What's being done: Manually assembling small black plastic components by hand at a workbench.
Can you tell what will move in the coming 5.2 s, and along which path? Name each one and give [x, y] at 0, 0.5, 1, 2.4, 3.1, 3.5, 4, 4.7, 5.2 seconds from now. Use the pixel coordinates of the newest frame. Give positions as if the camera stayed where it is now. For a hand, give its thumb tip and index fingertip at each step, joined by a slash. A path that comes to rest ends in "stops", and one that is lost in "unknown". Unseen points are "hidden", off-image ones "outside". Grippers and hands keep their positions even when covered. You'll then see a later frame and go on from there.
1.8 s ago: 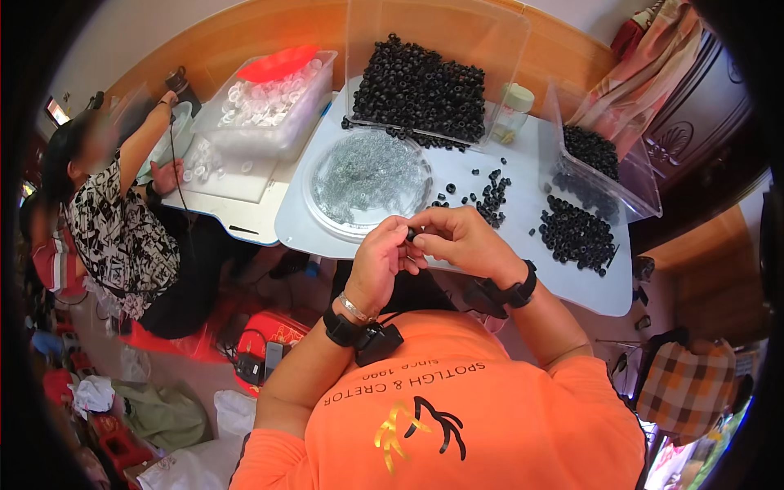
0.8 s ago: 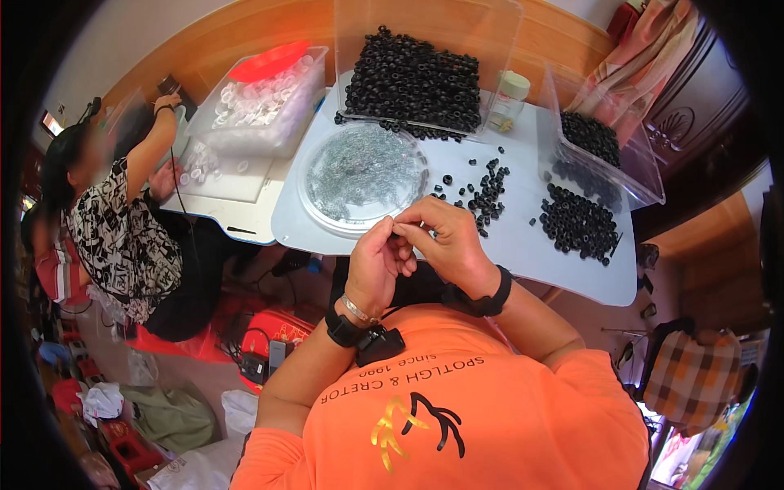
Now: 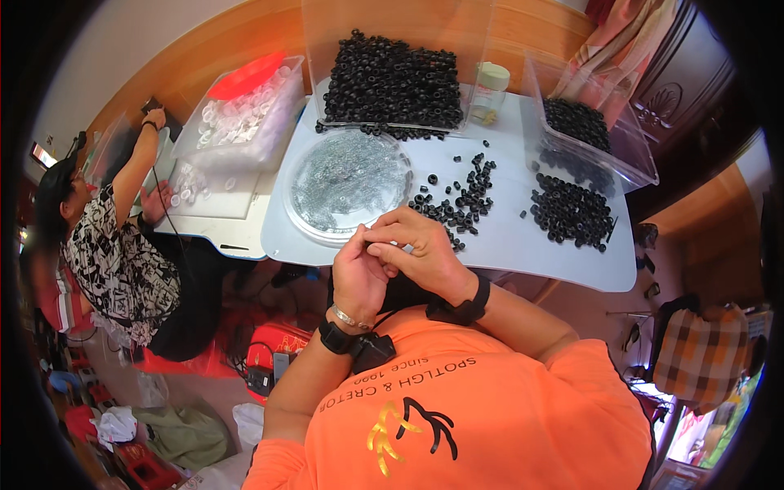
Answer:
black plastic cap: [379, 236] [378, 234] [381, 241] [360, 242] [347, 233] [348, 232] [345, 229] [364, 237] [369, 241]
small black plastic insert: hidden hidden hidden hidden [355, 212] [344, 219] [342, 218] [360, 227] [365, 235]
left hand: [356, 225]/[383, 226] [361, 228]/[386, 233] [369, 237]/[392, 233] [341, 239]/[364, 240] [334, 232]/[354, 238] [333, 230]/[352, 236] [331, 226]/[351, 228] [350, 233]/[377, 236] [352, 238]/[377, 237]
right hand: [376, 253]/[368, 236] [385, 242]/[383, 227] [389, 252]/[380, 234] [400, 220]/[397, 212] [361, 206]/[359, 207] [351, 214]/[347, 213] [351, 239]/[343, 212] [368, 246]/[360, 215] [373, 247]/[365, 225]

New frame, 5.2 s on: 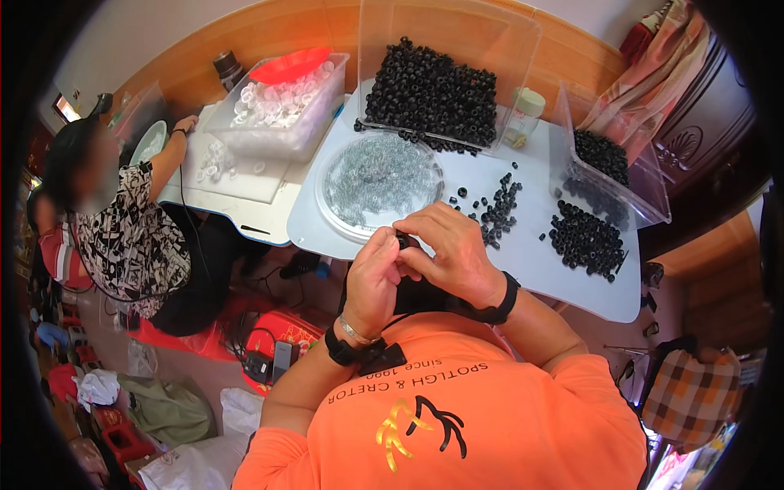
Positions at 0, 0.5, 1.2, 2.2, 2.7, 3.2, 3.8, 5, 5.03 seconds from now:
black plastic cap: [403, 241] [407, 244] [413, 248] [410, 248] [410, 242] [424, 243] [569, 122] hidden hidden
left hand: [387, 237]/[411, 239] [391, 236]/[415, 238] [400, 243]/[420, 255] [393, 236]/[411, 246] [392, 236]/[413, 247] [406, 236]/[423, 262] [392, 234]/[412, 243] [406, 233]/[417, 247] [407, 233]/[418, 247]
right hand: [407, 248]/[403, 226] [410, 248]/[407, 231] [417, 253]/[416, 233] [410, 252]/[406, 232] [414, 250]/[414, 231] [427, 249]/[434, 238] [558, 132]/[573, 115] [457, 198]/[453, 191] [457, 197]/[452, 190]

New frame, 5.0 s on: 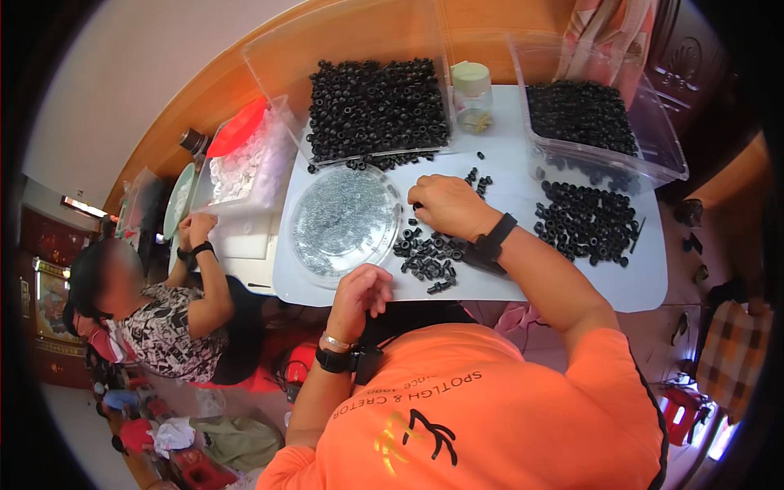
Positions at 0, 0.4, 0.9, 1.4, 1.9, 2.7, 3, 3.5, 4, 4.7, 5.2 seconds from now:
black plastic cap: [416, 206] [383, 235] [385, 242] [387, 249] [345, 265] [343, 278] [344, 279] [343, 274] [341, 273] [337, 292] [326, 294]
left hand: [370, 271]/[388, 280] [369, 249]/[392, 248] [377, 244]/[389, 242] [381, 248]/[393, 246] [340, 266]/[352, 268] [340, 276]/[355, 279] [342, 278]/[356, 279] [340, 273]/[356, 273] [336, 270]/[357, 269] [328, 286]/[349, 280] [314, 296]/[334, 296]
right hand: [421, 213]/[416, 206] [391, 241]/[384, 230] [393, 250]/[382, 237] [396, 252]/[382, 241] [404, 224]/[398, 219] [382, 244]/[383, 238] [380, 233]/[375, 230] [375, 220]/[374, 219] [342, 254]/[343, 255] [347, 293]/[328, 279] [497, 214]/[494, 205]

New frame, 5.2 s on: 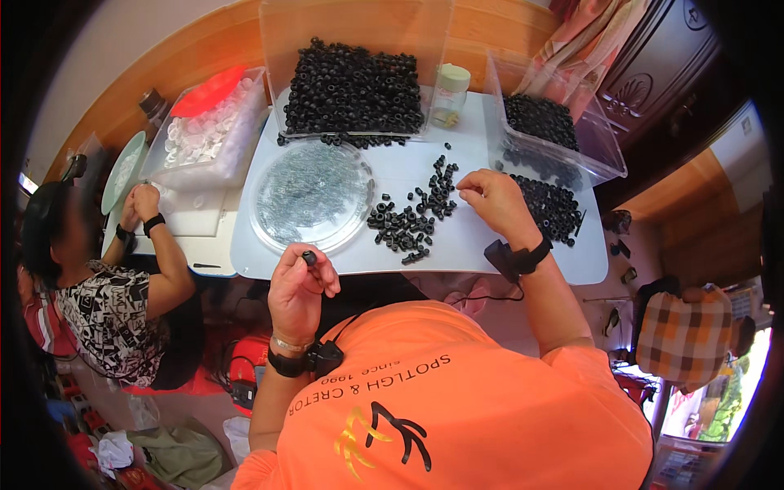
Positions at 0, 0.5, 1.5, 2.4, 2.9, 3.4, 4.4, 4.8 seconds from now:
black plastic cap: [309, 257] [327, 256] [353, 255] [354, 242] [357, 241] [356, 241] [364, 246] [359, 251]
small black plastic insert: hidden [450, 194] [351, 246] [348, 234] [350, 233] [352, 233] hidden hidden
left hand: [298, 258]/[316, 261] [314, 254]/[334, 258] [341, 254]/[356, 257] [336, 240]/[355, 241] [342, 234]/[362, 237] [339, 240]/[363, 245] [348, 242]/[369, 248] [339, 243]/[360, 248]
right hand: [465, 195]/[462, 188] [456, 201]/[452, 192] [359, 242]/[351, 239] [358, 252]/[349, 229] [358, 251]/[350, 227] [360, 249]/[355, 224] [367, 251]/[361, 236] [360, 256]/[354, 239]

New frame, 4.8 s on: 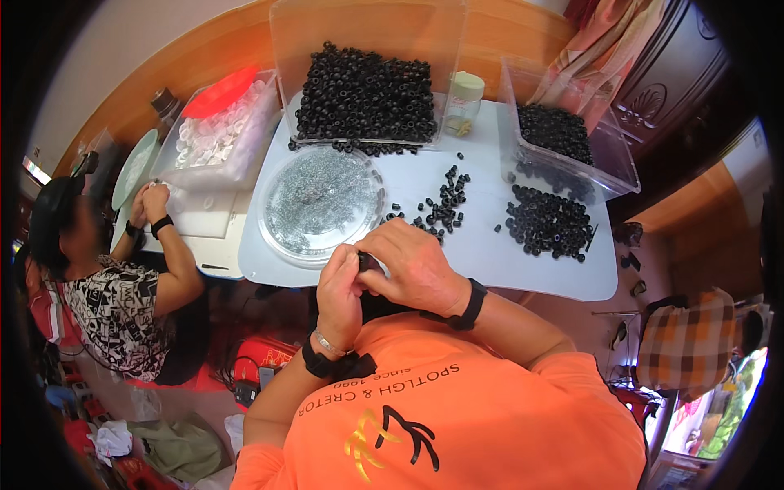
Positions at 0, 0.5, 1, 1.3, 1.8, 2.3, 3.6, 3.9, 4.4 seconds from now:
black plastic cap: [366, 261] [373, 261] [481, 128] hidden hidden hidden hidden hidden hidden
black plastic cap: [396, 206] [396, 206] [396, 206] [396, 206] [396, 206] hidden [360, 263] [354, 265] [342, 260]
left hand: [347, 251]/[368, 257] [355, 252]/[381, 270] [343, 251]/[371, 264] [353, 256]/[374, 268] [361, 259]/[379, 272] unknown
right hand: [368, 266]/[362, 249] [376, 265]/[373, 251] [475, 138]/[481, 119] [512, 141]/[513, 128] [481, 204]/[481, 198] [393, 214]/[395, 208] [369, 270]/[362, 256] [362, 275]/[353, 257] [354, 270]/[339, 253]

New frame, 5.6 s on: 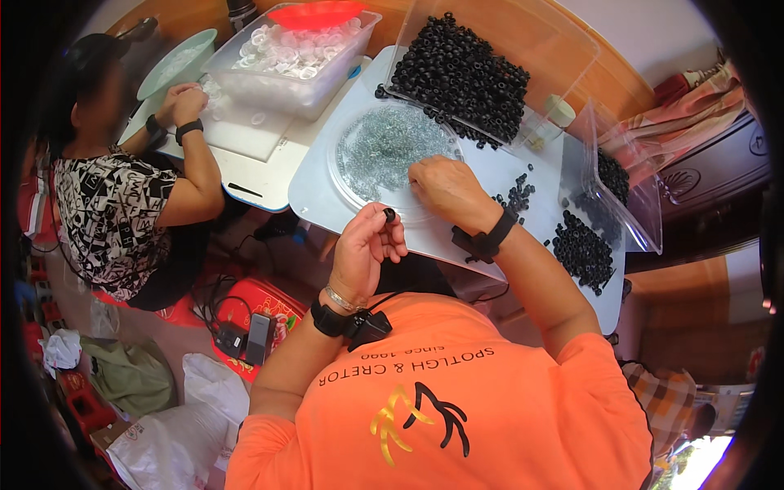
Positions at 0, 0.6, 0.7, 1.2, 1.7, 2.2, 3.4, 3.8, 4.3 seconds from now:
black plastic cap: [390, 216] [413, 217] [414, 213] [410, 174] [405, 164] [422, 189] [489, 255] [502, 225] [519, 240]
left hand: [378, 212]/[392, 219] [403, 214]/[415, 220] [405, 210]/[416, 215] [399, 172]/[411, 177] [393, 163]/[403, 169] [409, 187]/[420, 192] [477, 248]/[479, 258] [491, 220]/[492, 229] [503, 232]/[506, 242]
right hand: [419, 185]/[422, 183] [436, 181]/[426, 183] [436, 177]/[428, 179] [419, 168]/[416, 171] [430, 156]/[422, 158] [432, 183]/[426, 178] [543, 248]/[543, 244] [546, 243]/[546, 243] [521, 233]/[510, 229]

